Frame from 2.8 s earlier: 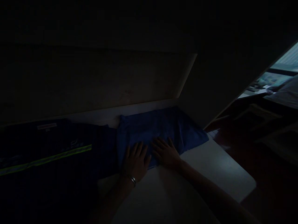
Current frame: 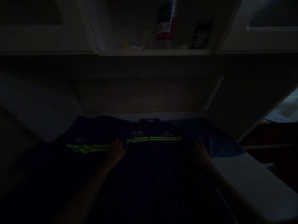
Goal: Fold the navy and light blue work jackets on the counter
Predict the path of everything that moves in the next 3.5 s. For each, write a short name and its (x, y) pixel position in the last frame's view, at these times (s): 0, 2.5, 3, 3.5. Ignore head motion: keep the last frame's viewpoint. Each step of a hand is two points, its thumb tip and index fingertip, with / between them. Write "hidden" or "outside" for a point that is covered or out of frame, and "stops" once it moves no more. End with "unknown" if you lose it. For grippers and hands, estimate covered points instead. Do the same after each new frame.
right hand: (191, 148)/(191, 142) (200, 139)/(202, 138) unknown

